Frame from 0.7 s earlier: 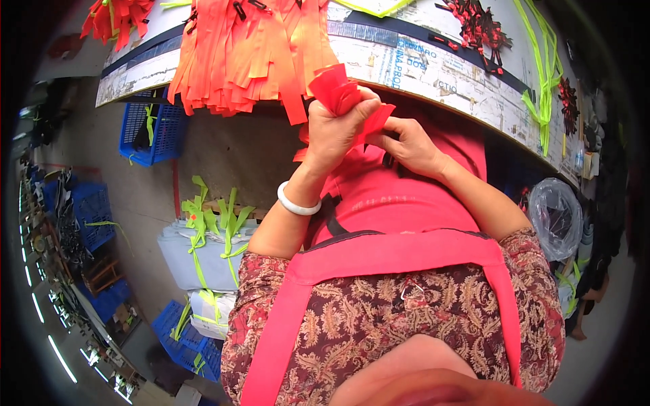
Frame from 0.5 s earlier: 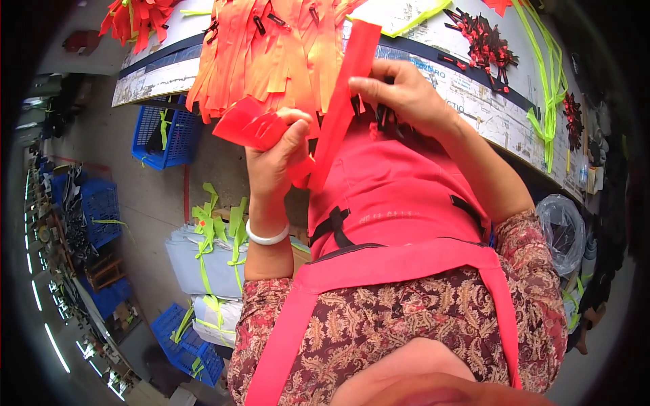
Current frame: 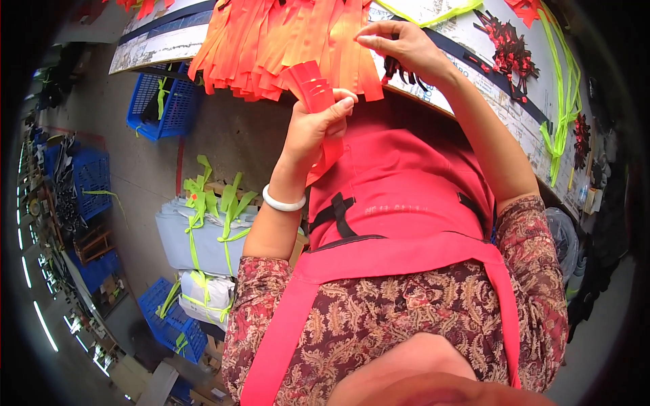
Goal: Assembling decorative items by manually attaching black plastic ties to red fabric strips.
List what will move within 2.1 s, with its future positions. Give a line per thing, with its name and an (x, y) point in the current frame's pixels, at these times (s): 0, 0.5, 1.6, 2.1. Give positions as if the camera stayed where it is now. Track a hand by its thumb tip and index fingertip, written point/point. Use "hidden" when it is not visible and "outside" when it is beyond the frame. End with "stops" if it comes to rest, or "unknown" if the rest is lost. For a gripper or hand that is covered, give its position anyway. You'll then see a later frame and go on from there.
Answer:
bundle of red fabric strips: (318, 101) (364, 113) (376, 123) (353, 109)
bunch of black plastic ties: (402, 72) (414, 118) (423, 139) (420, 146)
left hand: (352, 102)/(355, 100) (392, 131)/(390, 129) (395, 139)/(396, 138) (376, 109)/(382, 116)
right hand: (361, 37)/(361, 41) (383, 90)/(381, 82) (397, 113)/(395, 112) (398, 119)/(399, 123)

